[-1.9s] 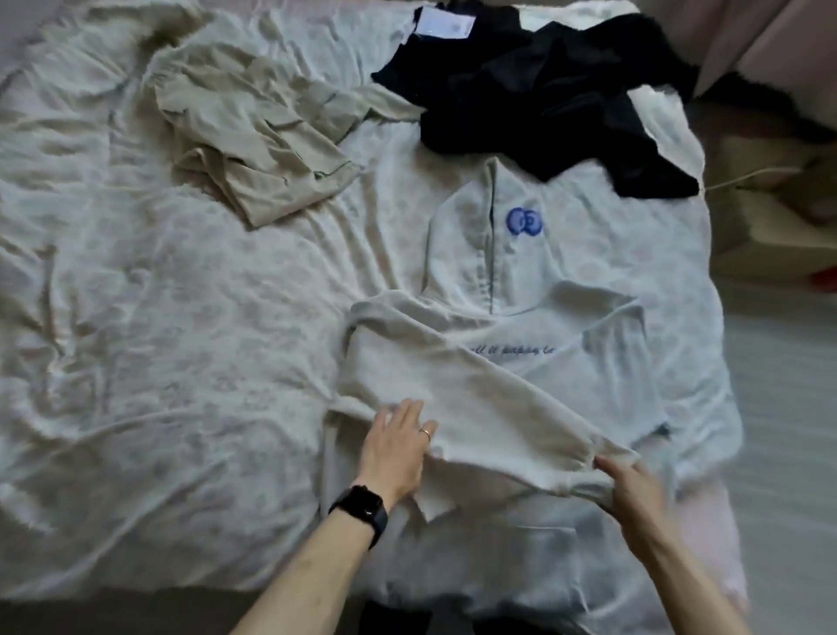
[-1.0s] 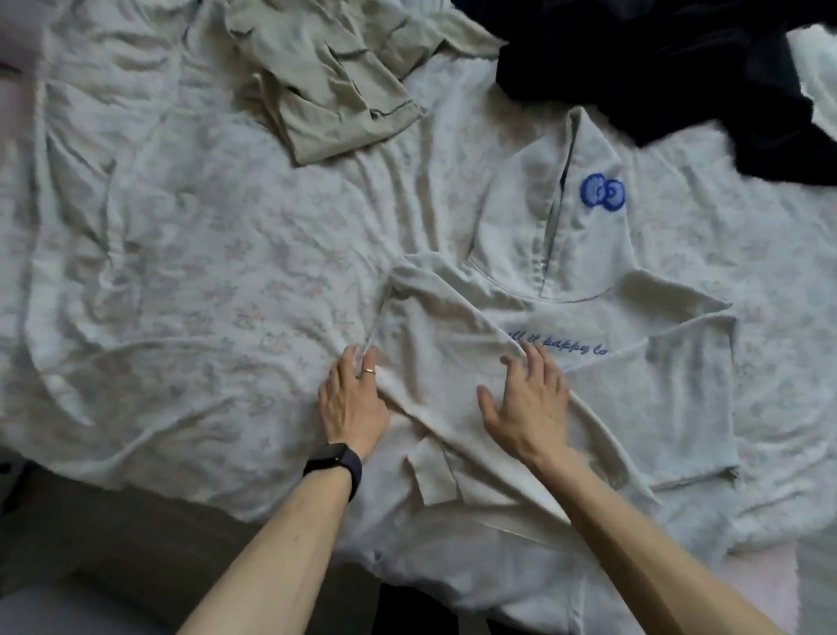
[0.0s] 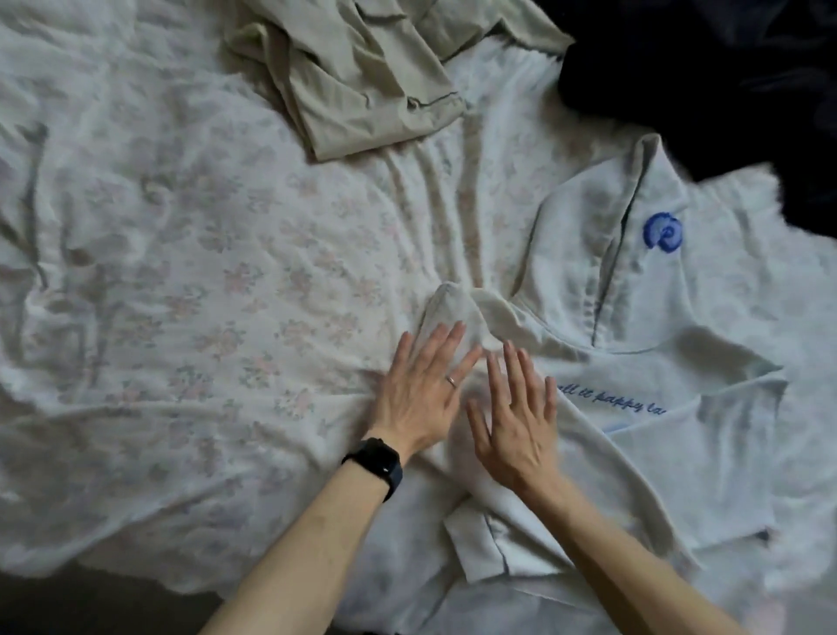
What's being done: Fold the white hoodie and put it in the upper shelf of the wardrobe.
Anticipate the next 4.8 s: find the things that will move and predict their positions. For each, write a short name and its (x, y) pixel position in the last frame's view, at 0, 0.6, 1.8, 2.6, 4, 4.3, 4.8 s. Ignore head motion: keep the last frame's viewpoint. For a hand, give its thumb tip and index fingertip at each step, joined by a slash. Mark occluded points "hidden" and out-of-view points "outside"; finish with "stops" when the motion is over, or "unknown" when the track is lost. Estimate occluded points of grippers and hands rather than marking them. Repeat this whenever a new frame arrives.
white hoodie: (595, 458) (582, 473) (617, 441) (612, 533) (597, 491) (591, 503) (573, 502)
left hand: (459, 387)/(474, 343) (546, 468)/(555, 425) (600, 215)/(609, 202) (523, 480)/(542, 468) (558, 405)/(557, 363) (547, 497)/(568, 453) (411, 590)/(361, 555)
right hand: (474, 404)/(497, 357) (590, 505)/(607, 458) (713, 232)/(728, 222) (689, 548)/(683, 521) (654, 417)/(677, 383) (610, 514)/(619, 468) outside

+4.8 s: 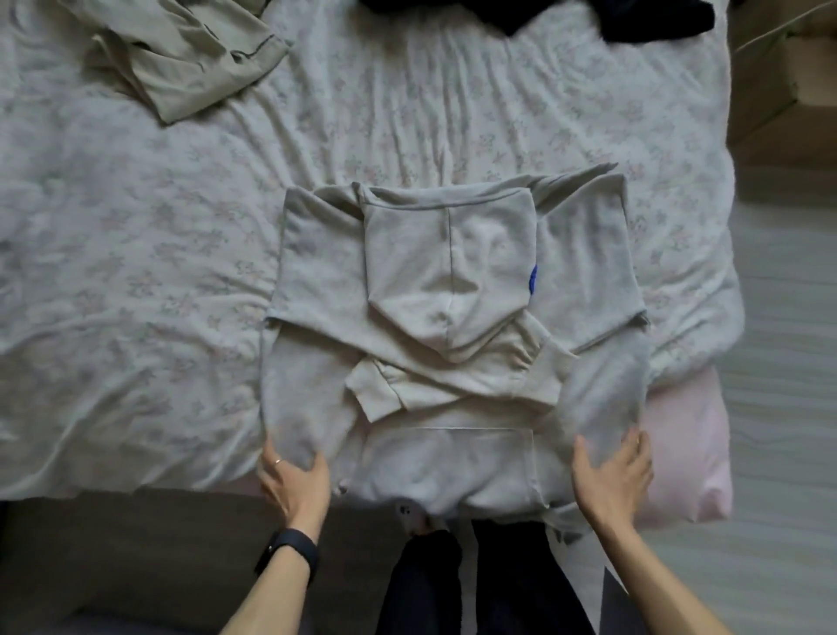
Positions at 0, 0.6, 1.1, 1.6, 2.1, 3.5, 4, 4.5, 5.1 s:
white hoodie: (451, 347) (449, 411) (450, 478) (468, 564) (463, 520) (463, 302) (453, 292) (454, 297) (446, 302)
left hand: (323, 455)/(276, 439) (324, 545)/(311, 537) (274, 620)/(250, 580) outside (127, 607)/(158, 565) (289, 204)/(282, 224) (326, 226)/(296, 200) (325, 295)/(308, 271) (338, 229)/(324, 199)
right hand: (577, 442)/(630, 430) (577, 564)/(588, 558) (671, 616)/(666, 607) outside outside/(826, 589) (626, 194)/(631, 214) (602, 203)/(617, 208) (566, 268)/(588, 238) (551, 207)/(573, 182)

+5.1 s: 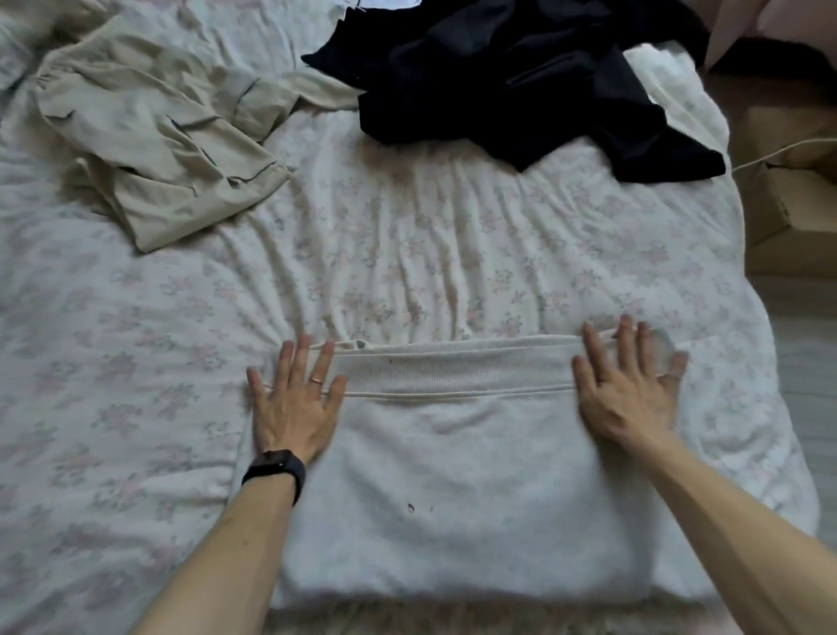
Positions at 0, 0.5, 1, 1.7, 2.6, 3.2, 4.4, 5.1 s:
white hoodie: (464, 471) (454, 464) (474, 472) (526, 477) (356, 508) (344, 488) (361, 466) (343, 487)
left hand: (334, 377)/(319, 340) (453, 505)/(427, 456) (729, 598)/(705, 505) (725, 586)/(700, 524) (220, 614)/(235, 600) (218, 588)/(211, 561) (326, 392)/(312, 346) (258, 528)/(236, 485)
right hand: (582, 358)/(600, 326) (631, 553)/(643, 502) (681, 416)/(679, 414) (688, 395)/(680, 400) (269, 383)/(305, 396) (259, 458)/(248, 428) (384, 381)/(416, 334) (380, 576)/(413, 495)

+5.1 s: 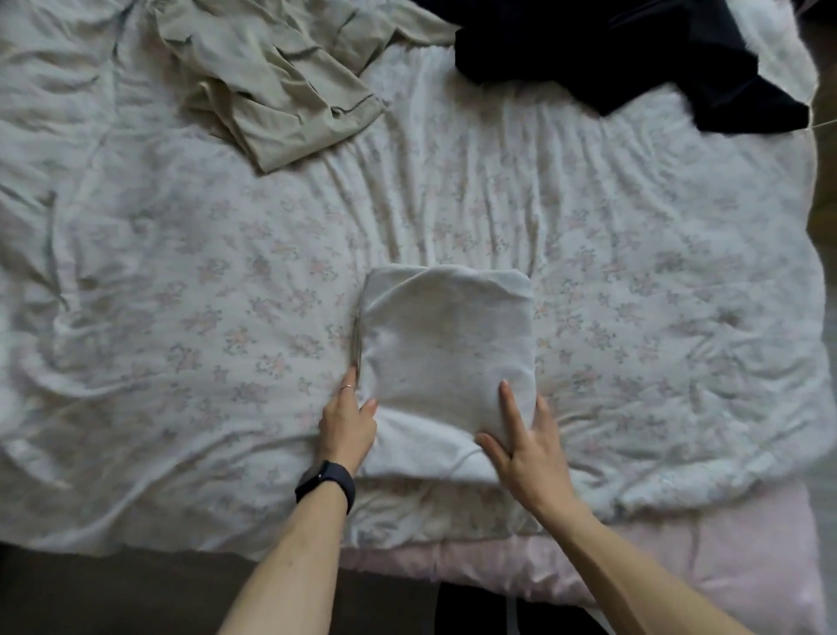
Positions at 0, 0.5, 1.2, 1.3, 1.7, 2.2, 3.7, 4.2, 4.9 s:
white hoodie: (445, 373) (445, 369) (435, 371) (427, 365) hidden hidden hidden hidden hidden
left hand: (373, 399)/(352, 368) (393, 354)/(391, 308) (398, 396)/(398, 334) (391, 395)/(383, 331) unknown
right hand: (478, 435)/(505, 381) (494, 384)/(511, 320) (477, 383)/(465, 330) (479, 380)/(460, 320) unknown

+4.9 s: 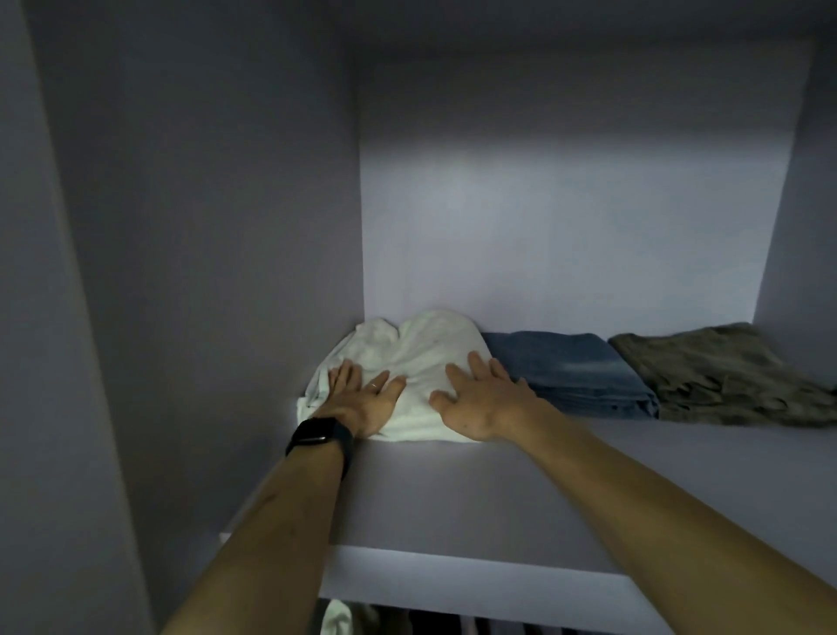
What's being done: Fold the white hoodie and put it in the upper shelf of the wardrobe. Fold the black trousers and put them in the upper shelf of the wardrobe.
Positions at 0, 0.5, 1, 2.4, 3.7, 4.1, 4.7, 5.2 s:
white hoodie: (405, 377) (406, 394) (416, 401) hidden hidden hidden hidden hidden
left hand: (403, 378)/(386, 367) (394, 355)/(386, 331) (403, 344)/(395, 326) unknown
right hand: (433, 391)/(450, 361) (421, 353)/(429, 331) (432, 346)/(440, 324) unknown

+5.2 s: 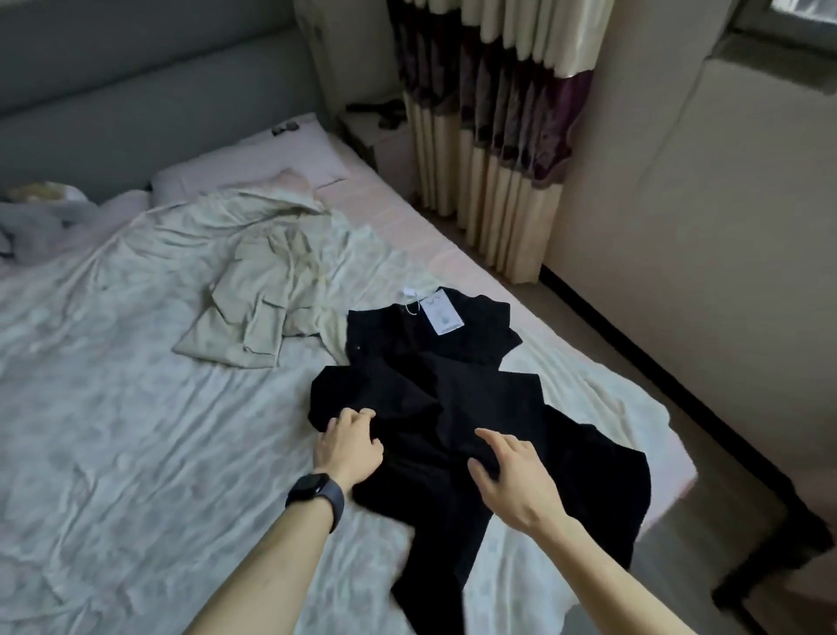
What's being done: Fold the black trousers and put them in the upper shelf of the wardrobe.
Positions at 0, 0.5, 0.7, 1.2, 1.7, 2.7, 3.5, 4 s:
black trousers: (438, 445) (432, 424) (432, 421) (422, 384) (430, 458) (409, 540) outside hidden
left hand: (376, 439)/(372, 410) (373, 385)/(375, 374) (375, 374)/(378, 354) (361, 291)/(358, 274) (348, 513)/(389, 497) (377, 428)/(370, 441) outside unknown
right hand: (473, 459)/(480, 427) (413, 396)/(421, 365) (415, 356)/(412, 353) (488, 256)/(486, 242) (446, 606)/(457, 611) (376, 465)/(368, 444) (303, 538)/(309, 467) unknown

